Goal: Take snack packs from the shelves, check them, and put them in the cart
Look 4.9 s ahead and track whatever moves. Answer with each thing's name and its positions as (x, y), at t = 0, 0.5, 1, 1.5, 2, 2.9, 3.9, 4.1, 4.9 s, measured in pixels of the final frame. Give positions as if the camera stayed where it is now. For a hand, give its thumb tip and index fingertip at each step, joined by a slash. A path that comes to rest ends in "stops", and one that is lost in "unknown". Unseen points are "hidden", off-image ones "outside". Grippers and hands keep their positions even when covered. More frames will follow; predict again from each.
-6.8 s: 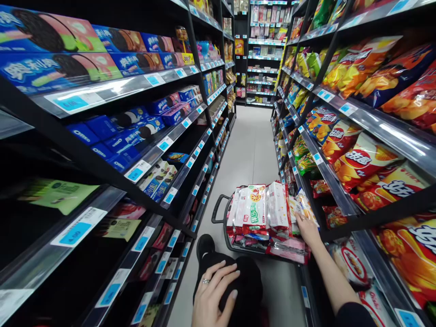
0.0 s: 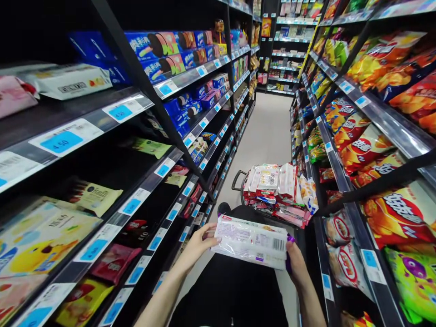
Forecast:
white biscuit pack with purple ends: (251, 242) (249, 235) (249, 232) (248, 233) (249, 239) (251, 244) (257, 245) stops
left hand: (221, 239)/(221, 226) (221, 223)/(218, 220) (284, 247)/(285, 232) (281, 241)/(284, 231) (278, 234)/(276, 236) (263, 243)/(265, 230) (241, 241)/(241, 230) (228, 233)/(226, 223) (218, 261)/(215, 259)
right hand: (288, 241)/(277, 234) (286, 224)/(277, 228) (287, 226)/(278, 226) (285, 231)/(280, 227) (288, 244)/(285, 244) (280, 240)/(283, 241) (271, 240)/(279, 226) (239, 247)/(238, 231) (231, 250)/(227, 253)

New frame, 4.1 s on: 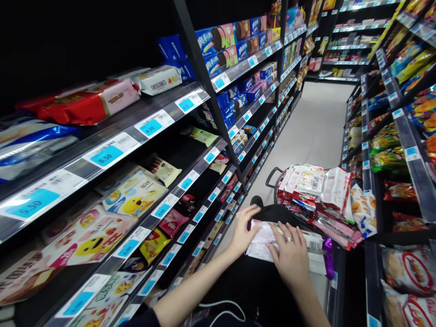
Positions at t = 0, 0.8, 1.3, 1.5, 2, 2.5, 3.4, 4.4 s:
white biscuit pack with purple ends: (289, 248) (289, 251) (293, 249) (292, 249) (283, 254) (285, 256) (284, 251) (283, 250)
left hand: (261, 226)/(260, 216) (250, 250)/(247, 246) (257, 254)/(254, 253) (256, 266)/(254, 265) (255, 244)/(255, 236) (257, 227)/(253, 230) (259, 227)/(251, 235) (262, 228)/(253, 234)
right hand: (270, 244)/(271, 227) (263, 244)/(259, 245) (269, 250)/(263, 248) (271, 253)/(266, 253) (262, 239)/(268, 246) (279, 245)/(287, 247) (299, 256)/(316, 250) (300, 255)/(311, 252)

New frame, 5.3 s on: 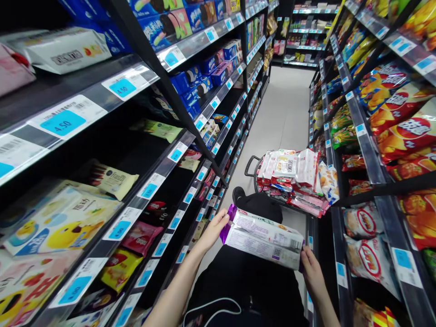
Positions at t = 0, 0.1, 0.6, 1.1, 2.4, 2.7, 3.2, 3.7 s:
white biscuit pack with purple ends: (263, 238) (264, 240) (261, 240) (260, 240) (269, 229) (270, 227) (264, 236) (275, 233)
left hand: (231, 215)/(229, 222) (234, 220)/(233, 223) (226, 216)/(230, 217) (227, 215)/(231, 215) (221, 224)/(213, 237) (219, 229)/(227, 223) (224, 225)/(222, 235) (244, 206)/(244, 208)
right hand: (300, 251)/(295, 250) (301, 249)/(293, 243) (306, 242)/(297, 241) (300, 249)/(297, 254) (319, 240)/(315, 249) (318, 242)/(311, 236) (308, 241)/(309, 234) (306, 250)/(301, 230)

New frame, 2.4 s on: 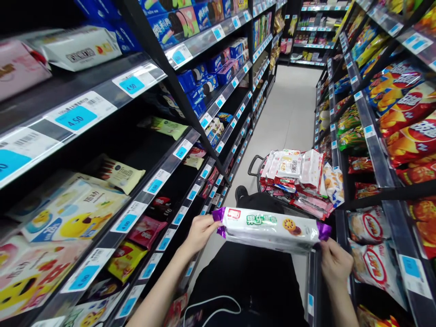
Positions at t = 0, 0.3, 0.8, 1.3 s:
left hand: (223, 221)/(214, 234) (221, 226)/(228, 220) (226, 223)/(223, 232) (246, 204)/(246, 206)
right hand: (321, 241)/(317, 250) (321, 244)/(313, 236) (310, 241)/(311, 235) (308, 251)/(303, 230)

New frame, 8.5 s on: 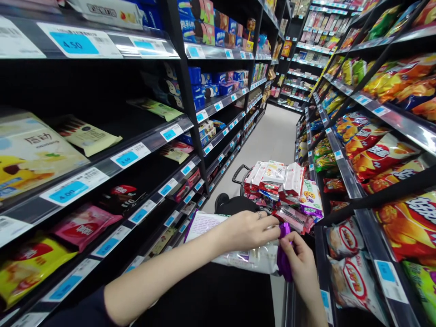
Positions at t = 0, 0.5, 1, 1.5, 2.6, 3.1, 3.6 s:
white biscuit pack with purple ends: (236, 243) (241, 247) (249, 253) (250, 252) (257, 244) (250, 238) (253, 246)
left hand: (273, 234)/(274, 233) (251, 244)/(258, 223) (208, 245)/(215, 231) (199, 249)/(206, 238) (206, 233)/(211, 229) (211, 221)/(209, 229) (214, 237)/(218, 244)
right hand: (283, 239)/(284, 250) (283, 239)/(286, 234) (289, 240)/(293, 233) (289, 240)/(294, 235) (288, 227)/(290, 224) (294, 228)/(295, 222) (303, 240)/(306, 225)

